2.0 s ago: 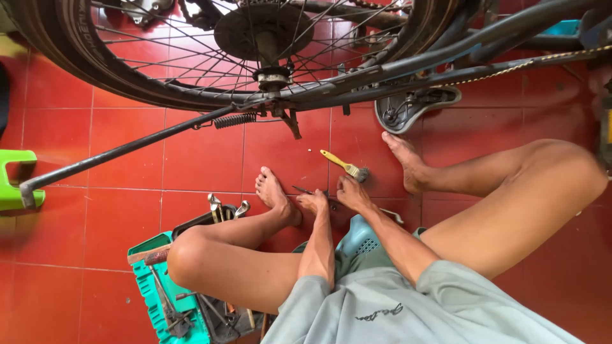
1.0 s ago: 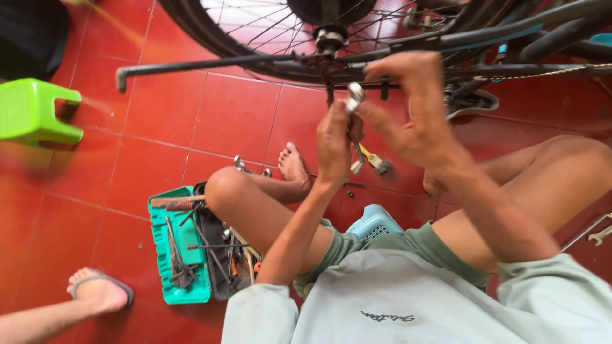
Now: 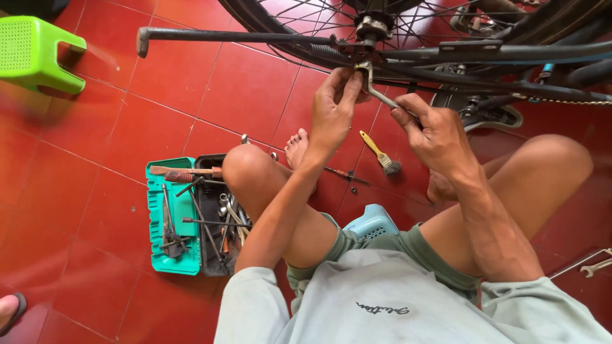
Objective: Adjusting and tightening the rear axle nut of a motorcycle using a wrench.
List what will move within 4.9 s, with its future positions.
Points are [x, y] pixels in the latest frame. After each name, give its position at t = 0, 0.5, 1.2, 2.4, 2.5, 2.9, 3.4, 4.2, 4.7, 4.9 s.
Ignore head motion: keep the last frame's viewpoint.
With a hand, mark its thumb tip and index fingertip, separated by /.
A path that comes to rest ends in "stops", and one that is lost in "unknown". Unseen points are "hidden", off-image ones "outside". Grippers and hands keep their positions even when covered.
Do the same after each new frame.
silver offset ring wrench: [411, 117] [371, 115] [415, 115] [370, 117] [357, 99] [344, 103] [354, 113] [427, 121] [429, 124] [434, 121]
left hand: [359, 73]/[364, 73] [359, 72]/[360, 68] [359, 86]/[359, 66] [352, 88]/[352, 68] [356, 83]/[353, 64] [366, 81]/[360, 68] [344, 92]/[350, 69] [353, 81]/[351, 66] stops
right hand: [395, 112]/[394, 108] [358, 107]/[357, 115] [396, 112]/[394, 103] [357, 107]/[354, 110] [349, 103]/[343, 102] [346, 115]/[336, 110] [351, 115]/[342, 113] [398, 108]/[400, 107] stops

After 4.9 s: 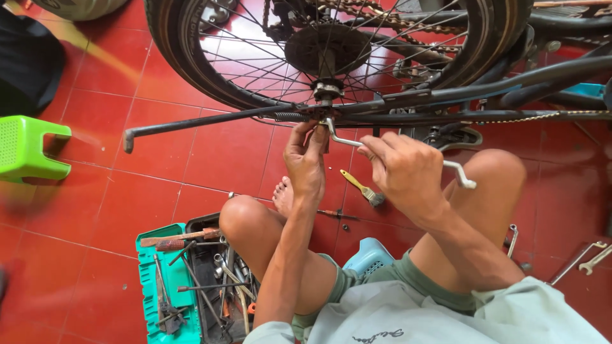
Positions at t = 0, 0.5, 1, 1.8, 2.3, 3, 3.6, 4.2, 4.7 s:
silver offset ring wrench: [397, 153] [328, 143] [367, 156] [387, 150] [392, 151] [392, 156] [343, 156] [337, 161] [394, 154]
left hand: [320, 128]/[315, 119] [329, 125]/[317, 115] [315, 138]/[313, 118] [318, 141]/[318, 119] [326, 131]/[320, 117] [323, 127]/[319, 119] [332, 121]/[321, 114] [328, 131]/[315, 112] [329, 127]/[321, 115]
right hand: [362, 147]/[365, 145] [323, 155]/[316, 152] [353, 154]/[348, 151] [362, 145]/[365, 143] [363, 143]/[365, 144] [360, 147]/[364, 148] [336, 151]/[337, 149] [328, 160]/[321, 163] [362, 148]/[363, 144]

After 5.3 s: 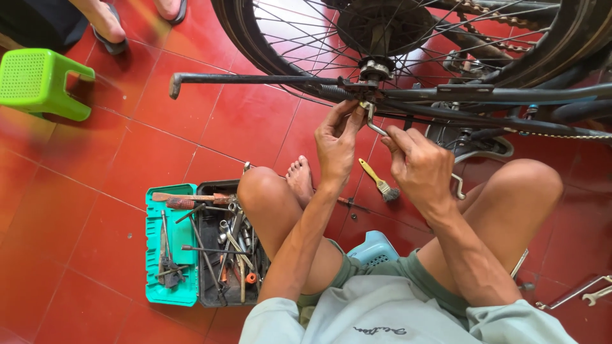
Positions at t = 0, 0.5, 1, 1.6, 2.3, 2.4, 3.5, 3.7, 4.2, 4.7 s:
silver offset ring wrench: [411, 151] [428, 151] [368, 137] [363, 146] [424, 153] [419, 152] [434, 143] [432, 146] [434, 146] [427, 147]
left hand: [361, 109]/[358, 98] [364, 109]/[361, 98] [371, 106]/[362, 96] [350, 112]/[355, 97] [361, 106]/[364, 96] [361, 107]/[363, 96] [369, 118]/[360, 101] [367, 114]/[361, 101] [364, 116]/[360, 102] [360, 110]/[361, 104]
right hand: [385, 137]/[387, 133] [392, 134]/[394, 134] [363, 139]/[361, 136] [355, 143]/[351, 140] [389, 137]/[391, 133] [387, 135]/[387, 132] [400, 134]/[400, 132] [392, 133]/[393, 130] [394, 129]/[395, 132] [416, 154]/[413, 137]

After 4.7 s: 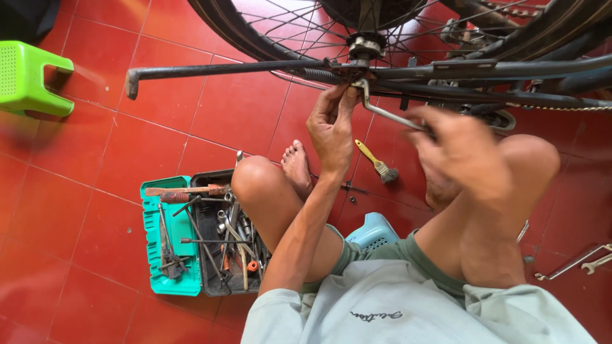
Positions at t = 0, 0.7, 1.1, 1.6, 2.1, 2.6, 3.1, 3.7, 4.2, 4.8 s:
silver offset ring wrench: [423, 128] [320, 114] [357, 134] [425, 126] [421, 127] [405, 130] [314, 116] [430, 122] [429, 122] [404, 131]
black kickstand with spring: [237, 68] [237, 68] [237, 68] [237, 68] [237, 68] [237, 68] [237, 68] [237, 68] [241, 44] [258, 46]
left hand: [350, 91]/[351, 85] [358, 94]/[334, 80] [329, 100]/[316, 85] [357, 98]/[352, 86] [350, 92]/[349, 86] [356, 88]/[348, 79] [366, 101]/[347, 86] [326, 95]/[320, 77] [248, 14]/[263, 60] [265, 20]/[255, 49]
right hand: [412, 136]/[408, 118] [339, 140]/[336, 136] [354, 139]/[349, 134] [431, 132]/[418, 114] [428, 141]/[414, 118] [395, 134]/[389, 126] [332, 142]/[322, 134] [440, 131]/[427, 114] [437, 128]/[425, 113] [405, 135]/[394, 131]

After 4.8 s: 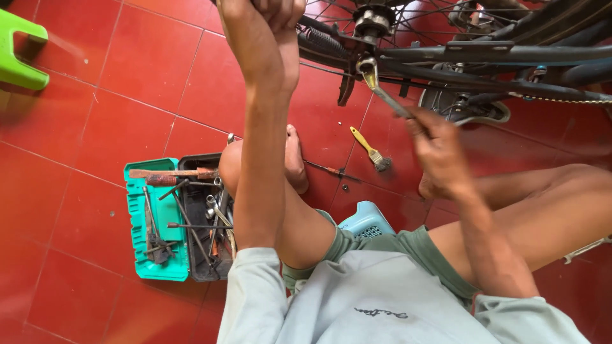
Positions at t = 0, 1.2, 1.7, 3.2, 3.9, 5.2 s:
silver offset ring wrench: [405, 115] [453, 107] [441, 98] [415, 111] [385, 124] [351, 111]
black kickstand with spring: [258, 11] [252, 18] [265, 81] [264, 18] [251, 60] hidden
left hand: outside/[255, 14] outside/[238, 21] [242, 61]/[258, 67] outside/[288, 16] [252, 38]/[276, 44] outside/[417, 18]
right hand: [406, 120]/[395, 114] [454, 108]/[443, 93] [447, 105]/[432, 88] [416, 115]/[413, 100] [386, 127]/[381, 118] [351, 118]/[346, 115]

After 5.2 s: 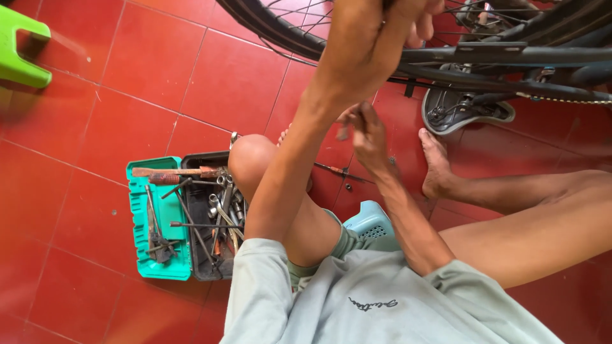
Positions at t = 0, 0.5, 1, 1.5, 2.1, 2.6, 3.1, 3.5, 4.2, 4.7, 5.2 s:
silver offset ring wrench: [354, 110] [433, 113] [428, 107] [351, 93] [384, 117] [444, 102] [380, 112] [326, 112] [435, 105] [352, 95] [340, 129]
black kickstand with spring: hidden [266, 33] [256, 60] outside [262, 37] [267, 53] [298, 32] outside [276, 69] [246, 30] outside
left hand: outside/[424, 14] [254, 4]/[271, 14] [240, 38]/[277, 51] outside [253, 8]/[269, 19] [263, 30]/[277, 33] [330, 7]/outside outside [269, 47]/[274, 40] [281, 6]/outside outside
right hand: [354, 116]/[349, 113] [435, 126]/[428, 108] [436, 114]/[426, 101] [340, 104]/[334, 99] [385, 118]/[378, 113] [437, 101]/[432, 98] [380, 113]/[375, 106] [318, 124]/[317, 130] [430, 104]/[425, 98] [349, 110]/[341, 98] [342, 126]/[334, 127]

